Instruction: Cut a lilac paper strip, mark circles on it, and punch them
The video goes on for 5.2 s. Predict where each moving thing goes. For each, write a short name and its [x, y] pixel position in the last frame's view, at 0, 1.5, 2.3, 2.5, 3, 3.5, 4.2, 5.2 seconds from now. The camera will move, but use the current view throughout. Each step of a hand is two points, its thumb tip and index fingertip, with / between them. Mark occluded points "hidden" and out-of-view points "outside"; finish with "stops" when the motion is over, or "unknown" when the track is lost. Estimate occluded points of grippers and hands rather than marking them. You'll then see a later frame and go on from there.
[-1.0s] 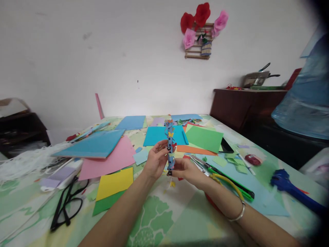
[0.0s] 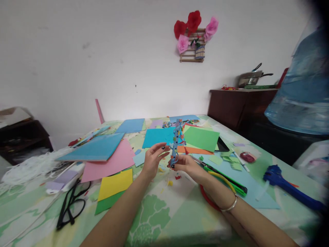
decorated blue paper stick: [176, 143] [177, 142] [183, 145] [179, 148] [171, 138] [176, 142] [172, 135] [159, 123]
left hand: [166, 148]/[166, 145] [173, 153]/[169, 143] [175, 156]/[175, 152] [175, 156]/[175, 154] [165, 148]/[166, 146] [163, 148]/[164, 146] [158, 144]/[160, 144] [154, 142]/[151, 137]
right hand: [172, 168]/[169, 164] [172, 166]/[172, 164] [177, 165]/[175, 160] [177, 169]/[174, 165] [179, 161]/[177, 144] [201, 142]/[200, 134] [198, 141]/[196, 140] [222, 136]/[223, 137]

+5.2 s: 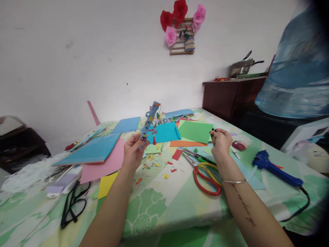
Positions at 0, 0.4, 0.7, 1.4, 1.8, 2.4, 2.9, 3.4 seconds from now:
decorated blue paper stick: [150, 121] [171, 132] [177, 137] [179, 138] [175, 133] [180, 139] [173, 132] [164, 129]
left hand: [145, 139]/[142, 135] [159, 146]/[158, 142] [165, 149]/[163, 146] [166, 149]/[164, 146] [163, 147]/[162, 144] [168, 150]/[165, 147] [162, 147]/[160, 143] [156, 144]/[154, 141]
right hand: [213, 128]/[214, 129] [183, 140]/[183, 130] [184, 142]/[185, 136] [184, 141]/[183, 140] [181, 144]/[180, 143] [176, 151]/[175, 150] [189, 140]/[192, 139] [220, 124]/[224, 126]

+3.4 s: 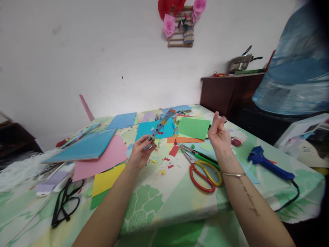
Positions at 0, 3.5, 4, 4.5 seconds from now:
lilac paper sheet: [150, 115] hidden [133, 94] [151, 140]

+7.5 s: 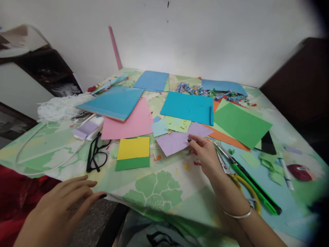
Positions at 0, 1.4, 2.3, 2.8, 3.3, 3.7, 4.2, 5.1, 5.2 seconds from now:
lilac paper sheet: [181, 139] hidden [203, 170] [198, 169] [175, 156] [173, 157] [175, 133] [209, 151] [207, 152]
small red paper piece: hidden [192, 130] [149, 125] [136, 134] [126, 141] [123, 147] [128, 144] [134, 152] [133, 153]
small light blue paper piece: [160, 128] [160, 128] [155, 132] [143, 142] [135, 147] [131, 154] [135, 152] [141, 158] [141, 157]
left hand: [96, 195]/[97, 189] [193, 133]/[190, 129] [157, 120]/[155, 120] [144, 133]/[142, 129] [134, 137]/[130, 133] [130, 144]/[127, 140] [133, 150]/[132, 139] [137, 152]/[132, 148] [136, 153]/[132, 150]

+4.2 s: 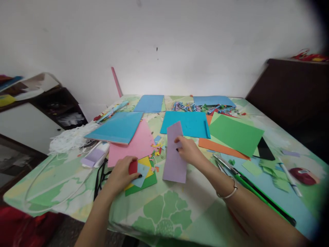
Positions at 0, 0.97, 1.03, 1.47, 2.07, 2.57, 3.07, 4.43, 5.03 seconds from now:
lilac paper sheet: [175, 152] [207, 167] [206, 168] [208, 189] [199, 190] stops
small red paper piece: [133, 167] [139, 175] [139, 175] [135, 179] [127, 176] [104, 159] [118, 163] [123, 163] [125, 163]
small light blue paper piece: [141, 174] [146, 180] [147, 179] [145, 179] [137, 172] [117, 150] [129, 156] [132, 155] [132, 157]
yellow paper piece: [144, 167] [143, 174] [142, 175] [141, 172] [132, 172] [109, 149] [122, 156] [125, 157] [127, 159]
dark green paper piece: [144, 183] [144, 183] [144, 183] [144, 183] [144, 176] [127, 151] [140, 155] [141, 163] [140, 166]
turquoise paper sheet with folded edge: [187, 124] [187, 124] [187, 124] [187, 124] [187, 124] [188, 120] [185, 122] [248, 130] [246, 131]
pale green paper piece: [176, 142] [176, 142] [176, 142] [176, 142] [174, 140] [174, 137] [174, 138] [247, 152] [245, 152]
left hand: [138, 173]/[137, 161] [142, 174]/[137, 170] [141, 175]/[137, 172] [137, 179]/[133, 173] [133, 171]/[126, 173] [114, 154]/[108, 153] [125, 159]/[121, 155] [131, 159]/[126, 154] [133, 162]/[131, 157]
right hand: [181, 149]/[175, 143] [210, 161]/[205, 156] [211, 160]/[206, 156] [210, 177]/[195, 153] [182, 137]/[183, 138] [186, 129]/[186, 131] [182, 127]/[182, 128] [251, 142]/[258, 151] [197, 162]/[193, 155]

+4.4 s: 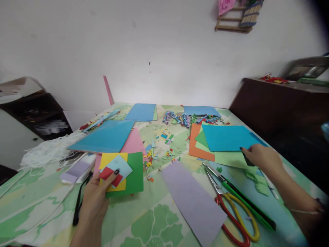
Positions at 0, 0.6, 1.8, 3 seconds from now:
small red paper piece: [111, 176] [113, 176] [132, 184] [130, 185]
small light blue paper piece: [121, 167] [121, 169] [142, 177] [140, 179]
yellow paper piece: [113, 169] [116, 172] [138, 179] [136, 180]
dark green paper piece: [131, 175] [129, 179] [151, 188] [150, 191]
left hand: [119, 172]/[115, 166] [122, 175]/[120, 169] [139, 178]/[137, 173] [138, 183]/[135, 178]
right hand: [234, 150]/[240, 158] [188, 171]/[184, 164] [160, 147]/[156, 146] [147, 146]/[148, 144]

